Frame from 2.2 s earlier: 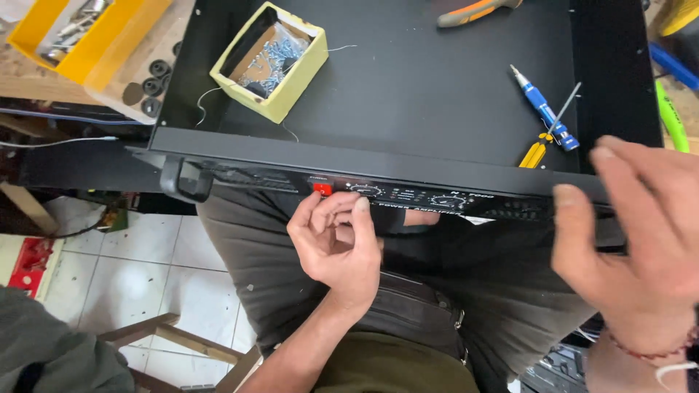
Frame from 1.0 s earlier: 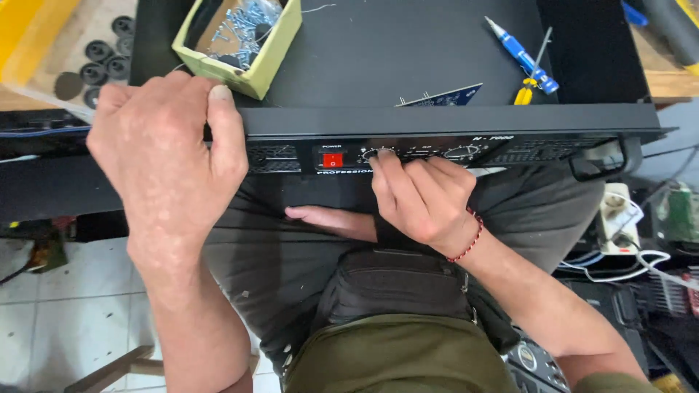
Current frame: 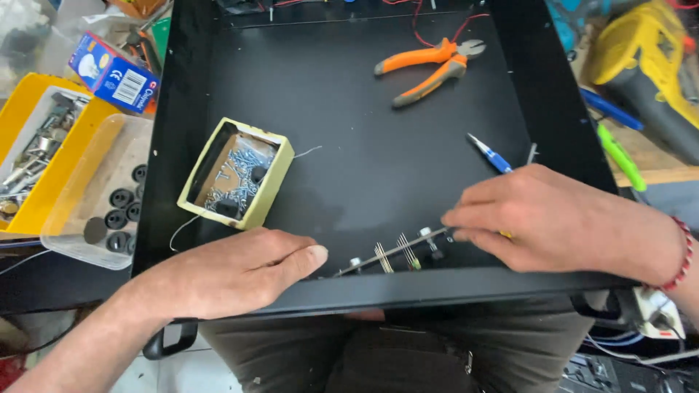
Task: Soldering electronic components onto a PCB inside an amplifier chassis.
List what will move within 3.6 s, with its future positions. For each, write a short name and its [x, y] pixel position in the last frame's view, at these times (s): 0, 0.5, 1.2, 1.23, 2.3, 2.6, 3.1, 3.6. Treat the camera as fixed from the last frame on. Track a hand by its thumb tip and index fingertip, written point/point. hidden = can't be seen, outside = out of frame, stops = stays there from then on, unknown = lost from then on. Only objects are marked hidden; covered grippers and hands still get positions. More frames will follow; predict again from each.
blue circuit board with potentiometers: [391, 252] [389, 245] [397, 248] [397, 248] [410, 157] [434, 113] [421, 144] [405, 170]
left hand: [324, 252]/[275, 281] [321, 257]/[299, 280] [344, 271]/[340, 281] [344, 271]/[341, 282] [325, 159]/[343, 181] [350, 115]/[369, 125] [362, 164]/[368, 139] [360, 188]/[366, 179]
right hand: [460, 237]/[444, 223] [454, 222]/[477, 228] [456, 230]/[459, 230] [457, 230]/[462, 230] [474, 163]/[474, 151] [527, 132]/[527, 123] [489, 158]/[492, 153] [464, 187]/[481, 188]

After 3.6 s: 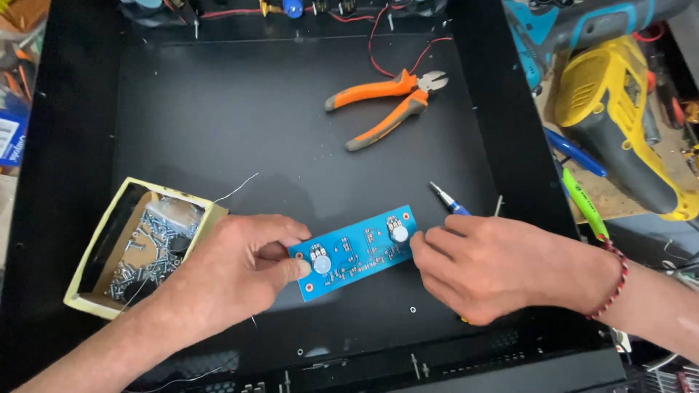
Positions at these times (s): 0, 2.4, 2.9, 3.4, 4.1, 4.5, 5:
blue circuit board with potentiometers: [355, 252] [361, 251] [317, 286] outside outside [327, 222] [350, 252]
orange-handled soldering iron: hidden hidden hidden [382, 112] [335, 116] [480, 78] [475, 164]
left hand: [305, 265]/[312, 248] [340, 309]/[339, 220] [266, 360]/[269, 270] outside outside [308, 265]/[302, 218] [325, 290]/[334, 229]

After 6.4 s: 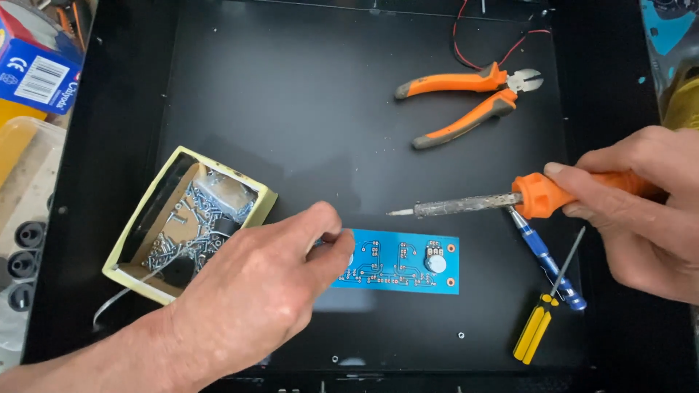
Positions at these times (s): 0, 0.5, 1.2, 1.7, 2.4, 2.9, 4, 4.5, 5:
orange-handled soldering iron: [535, 195] [520, 214] [517, 217] outside outside outside [519, 205] [512, 212] [510, 213]
thin solder wire: [153, 273] [210, 260] [206, 264] hidden hidden hidden [215, 262] [220, 261] [222, 260]
left hand: [298, 255]/[331, 251] [340, 263]/[356, 236] [353, 262]/[368, 241] [327, 252]/[334, 231] [303, 225]/[308, 201] [289, 222]/[296, 202] [353, 255]/[362, 243] [349, 249]/[363, 242] [342, 246]/[360, 247]
right hand: [582, 197]/[548, 165] [551, 226]/[533, 185] [544, 222]/[533, 188] outside outside outside [544, 216]/[524, 177] [537, 223]/[514, 186] [533, 225]/[513, 188]

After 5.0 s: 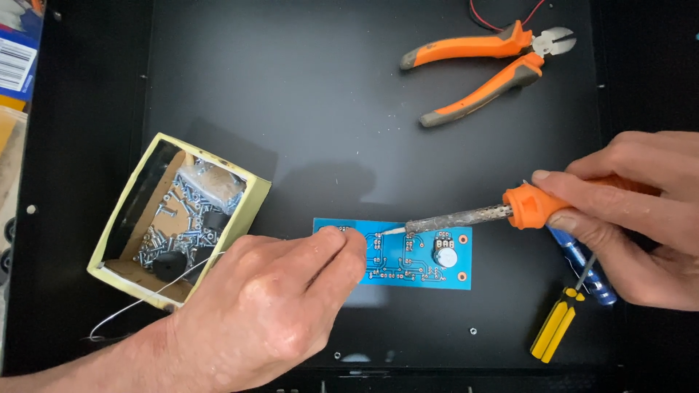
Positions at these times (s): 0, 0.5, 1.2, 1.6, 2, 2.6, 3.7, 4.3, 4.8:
left hand: [331, 249]/[350, 249] [331, 248]/[352, 244] [330, 245]/[352, 245] [329, 246]/[353, 245] [332, 246]/[354, 245] [331, 245]/[357, 241] stops
right hand: [555, 220]/[531, 177] [556, 222]/[530, 176] [556, 222]/[532, 176] [555, 222]/[529, 178] [554, 222]/[530, 176] [558, 215]/[536, 176] [562, 218]/[542, 171] [564, 218]/[548, 173] [568, 213]/[554, 170]

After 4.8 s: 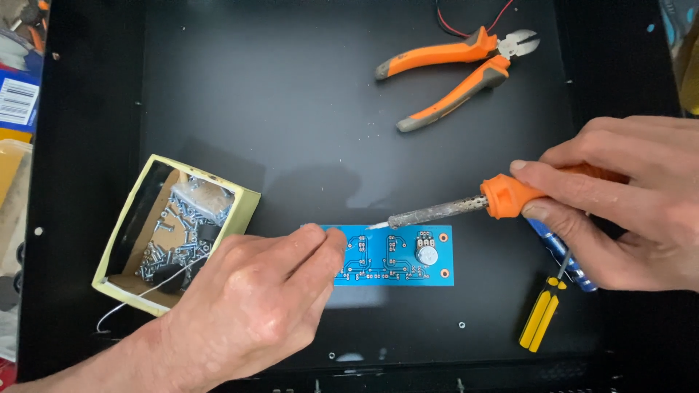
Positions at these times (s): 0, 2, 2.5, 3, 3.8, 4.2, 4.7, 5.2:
blue circuit board with potentiometers: [378, 255] [379, 262] [393, 263] [425, 300] [414, 362] [402, 338] [366, 376] [367, 368]
thin solder wire: [196, 263] [164, 263] [164, 263] [164, 263] [164, 263] [164, 263] [164, 263] hidden
left hand: [321, 251]/[335, 245] [328, 287]/[356, 217] [345, 296]/[361, 228] [361, 311]/[365, 278] [373, 361]/[316, 289] [371, 349]/[314, 254] [374, 360]/[337, 257] [304, 331]/[343, 257]

